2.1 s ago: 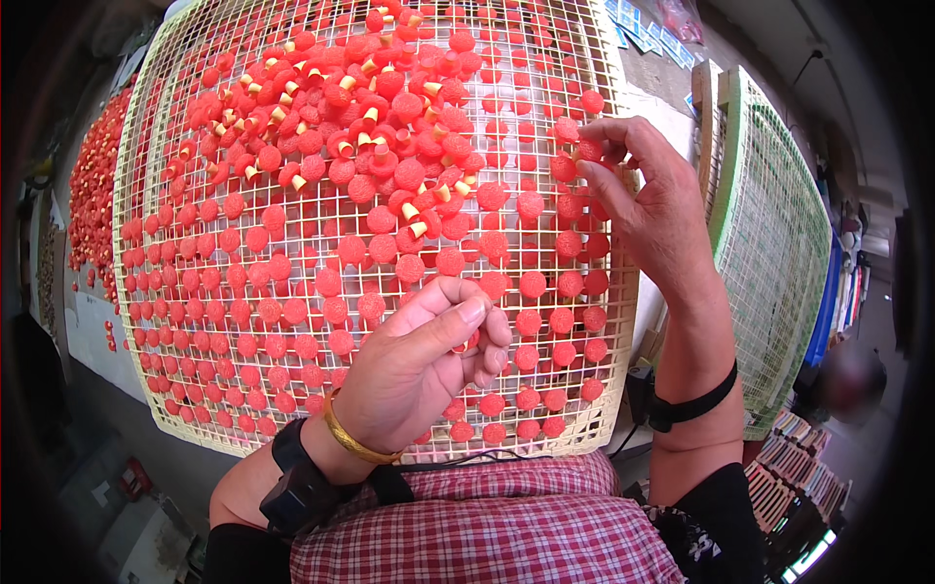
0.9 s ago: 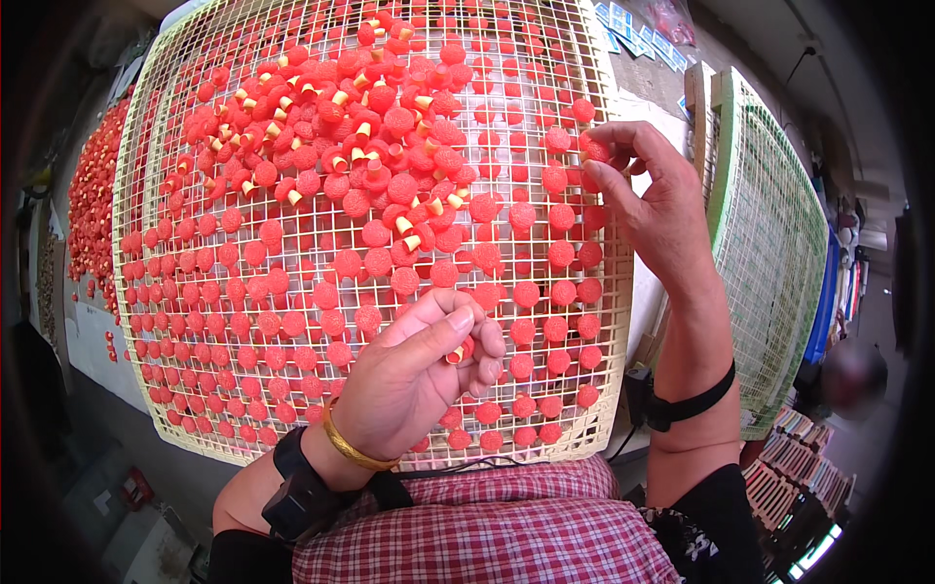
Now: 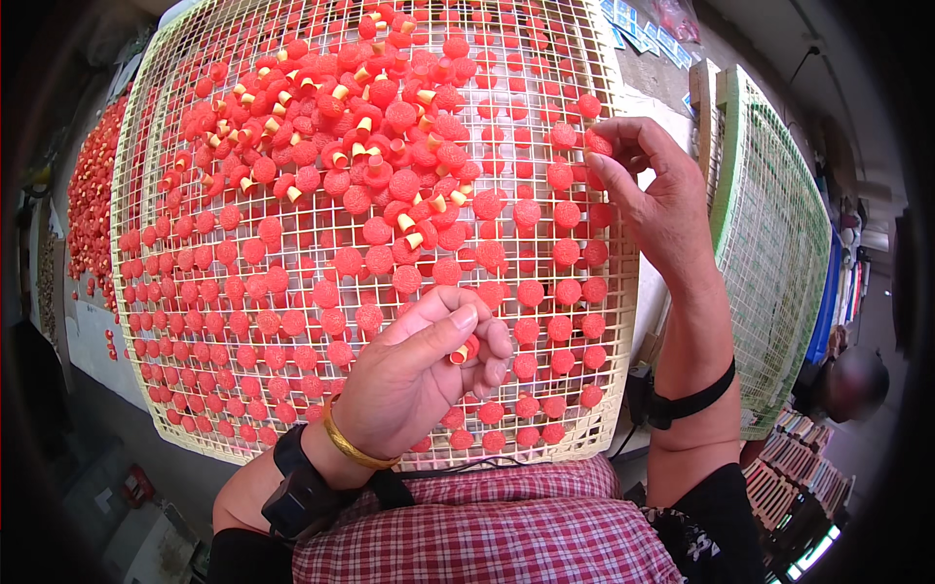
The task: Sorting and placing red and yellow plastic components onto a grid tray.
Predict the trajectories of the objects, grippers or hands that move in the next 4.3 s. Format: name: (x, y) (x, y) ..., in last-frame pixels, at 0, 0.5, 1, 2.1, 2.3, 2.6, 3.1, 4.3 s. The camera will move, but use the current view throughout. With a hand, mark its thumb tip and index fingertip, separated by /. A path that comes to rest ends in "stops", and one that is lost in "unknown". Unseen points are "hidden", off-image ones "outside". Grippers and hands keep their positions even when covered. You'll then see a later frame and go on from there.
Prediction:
red and yellow plastic component: (599, 146) (604, 146) (631, 134) (561, 153) (554, 159) (532, 166) stops
red and yellow plastic component: (463, 350) (463, 350) (461, 349) (476, 342) (486, 341) (495, 341) (497, 350) (526, 136)
left hand: (456, 309)/(482, 314) (457, 310)/(484, 315) (456, 312)/(481, 316) (481, 351)/(511, 327) (485, 344)/(517, 325) (482, 341)/(514, 325) (474, 343)/(489, 320) unknown
right hand: (596, 160)/(602, 139) (605, 157)/(608, 134) (624, 152)/(632, 126) (564, 167)/(568, 138) (559, 175)/(563, 145) (542, 182)/(543, 157) (507, 378)/(489, 324) (541, 151)/(535, 125)

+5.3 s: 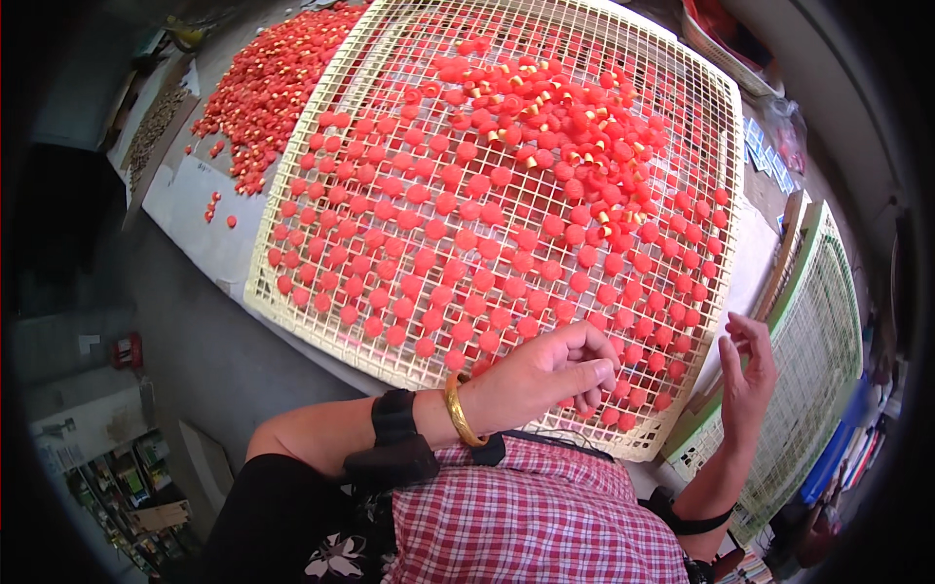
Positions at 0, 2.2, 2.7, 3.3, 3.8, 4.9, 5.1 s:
cream plastic grid tray: (519, 212) (509, 202) (504, 187) (508, 184) (511, 149) (500, 130) (525, 139)
left hand: (604, 367)/(615, 368) (290, 219)/(310, 212) (283, 213)/(304, 211) (284, 243)/(289, 230) (358, 301)/(342, 230) unknown

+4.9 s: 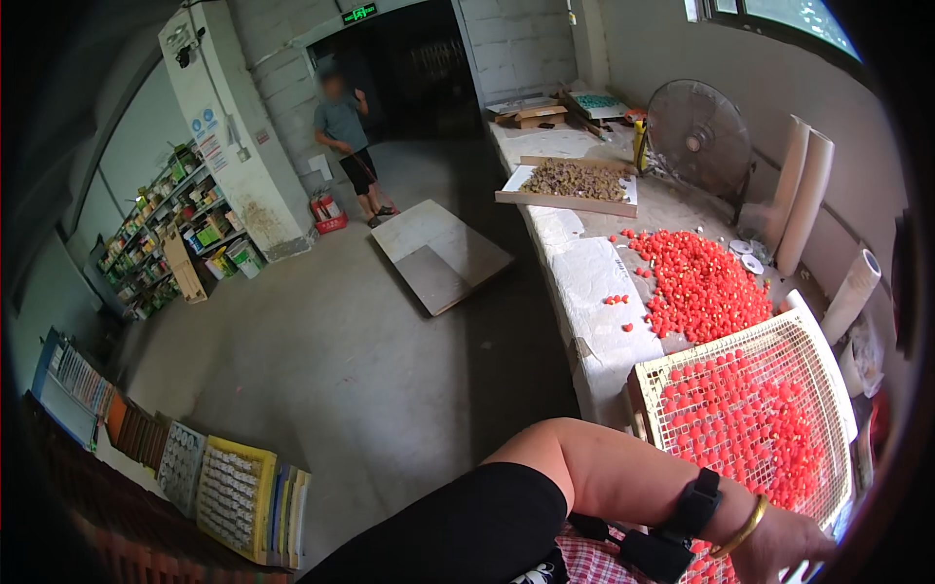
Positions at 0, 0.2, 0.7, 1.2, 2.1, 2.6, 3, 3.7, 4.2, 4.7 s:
cream plastic grid tray: (748, 431) (752, 447) (743, 482) (743, 507) (734, 521) (719, 536) (743, 449) stops
handful of red and yellow plastic components: hidden hidden hidden hidden (687, 300) (706, 300) stops
red and yellow plastic component: hidden hidden hidden hidden hidden hidden hidden (781, 403) (765, 369) (749, 359)
right hand: (753, 489)/(743, 479) (748, 507)/(740, 499) outside unknown

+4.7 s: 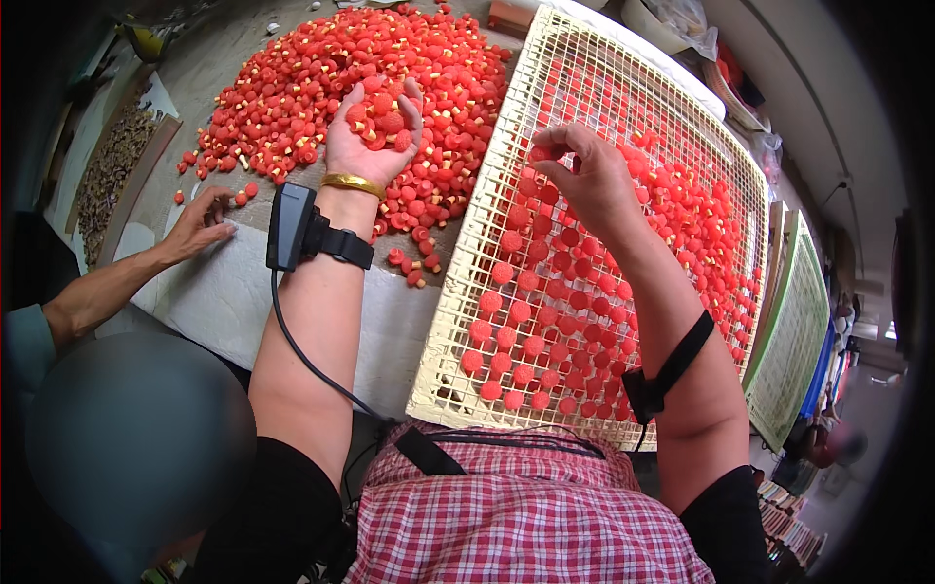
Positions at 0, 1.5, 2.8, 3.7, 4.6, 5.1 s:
handful of red and yellow plastic components: (380, 118) (396, 126) (501, 216) (507, 253) (524, 278) (522, 279)
red and yellow plastic component: (539, 155) (576, 144) (544, 136) stops
red and yellow plastic component: hidden hidden hidden (535, 197) (605, 157) (575, 139)
left hand: (358, 84)/(403, 78) (386, 89)/(417, 82) (499, 155)/(534, 149) (505, 190)/(546, 195) (527, 221)/(569, 229) (525, 219)/(566, 226)
right hand: (540, 163)/(540, 144) (576, 155)/(580, 139) (610, 151)/(614, 137) (548, 216)/(544, 182) (600, 172)/(598, 153) (583, 150)/(572, 130)

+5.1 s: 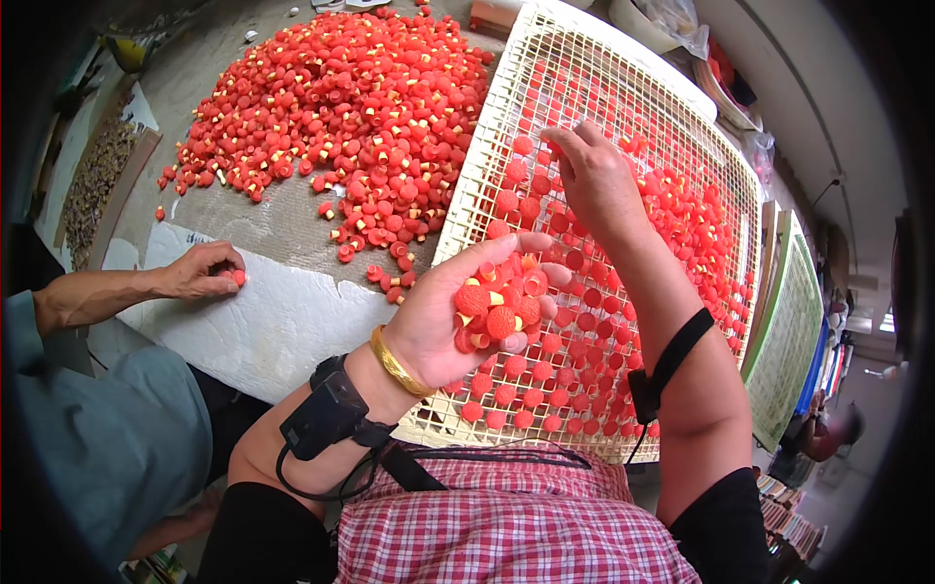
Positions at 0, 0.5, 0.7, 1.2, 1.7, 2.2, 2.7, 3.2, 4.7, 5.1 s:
handful of red and yellow plastic components: (498, 301) (492, 294) (497, 296) (499, 299) (513, 300) (539, 318) (532, 315) (503, 323) (471, 303) (437, 299)
red and yellow plastic component: hidden hidden hidden hidden (537, 257) (568, 263) (596, 212) (563, 196) hidden hidden
left hand: (500, 238)/(545, 242) (486, 231)/(540, 233) (492, 233)/(547, 237) (497, 236)/(547, 241) (495, 226)/(549, 234) (533, 250)/(578, 265) (536, 253)/(574, 266) (503, 260)/(545, 269) (466, 237)/(514, 244) (428, 235)/(478, 232)
right hand: (565, 157)/(553, 137) (555, 159)/(551, 144) (554, 157)/(553, 146) (549, 160)/(555, 147) (533, 273)/(532, 241) (572, 282)/(571, 256) (593, 226)/(597, 209) (568, 195)/(570, 187) (589, 195)/(590, 175) (540, 392)/(539, 369)

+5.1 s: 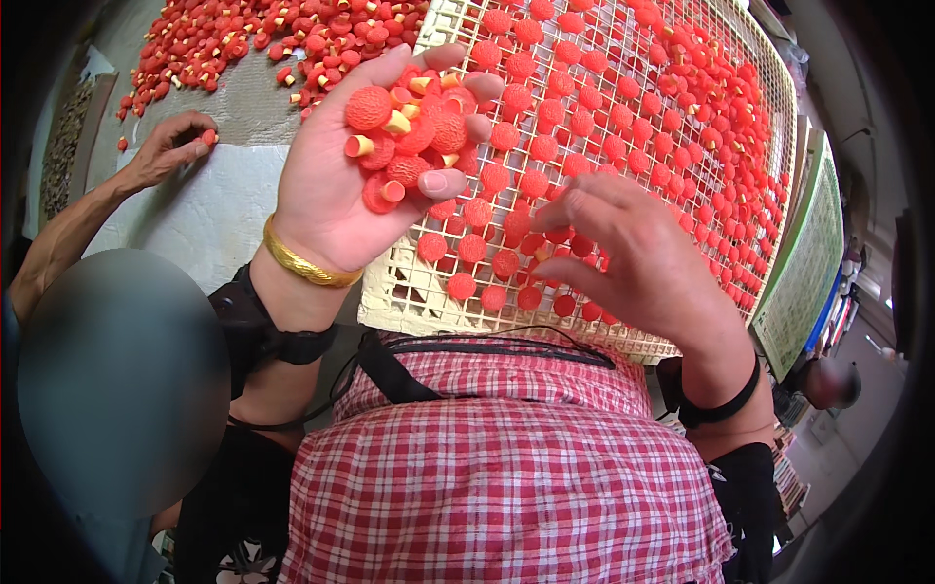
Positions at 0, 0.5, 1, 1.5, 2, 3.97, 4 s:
handful of red and yellow plastic components: (409, 134) (416, 178) (534, 238) (532, 188) (521, 175) (527, 202) (528, 203)
red and yellow plastic component: (544, 267) (610, 198) (606, 161) (651, 52) (607, 40) hidden hidden
left hand: (391, 53)/(461, 48) (408, 90)/(482, 89) (547, 144)/(595, 183) (546, 102)/(590, 126) (520, 90)/(578, 111) (539, 127)/(583, 143) (538, 126)/(583, 142)
right hand: (555, 264)/(553, 231) (617, 214)/(605, 166) (600, 187)/(601, 141) (647, 78)/(649, 50) (610, 52)/(612, 34) (663, 98)/(671, 91) (669, 91)/(675, 88)

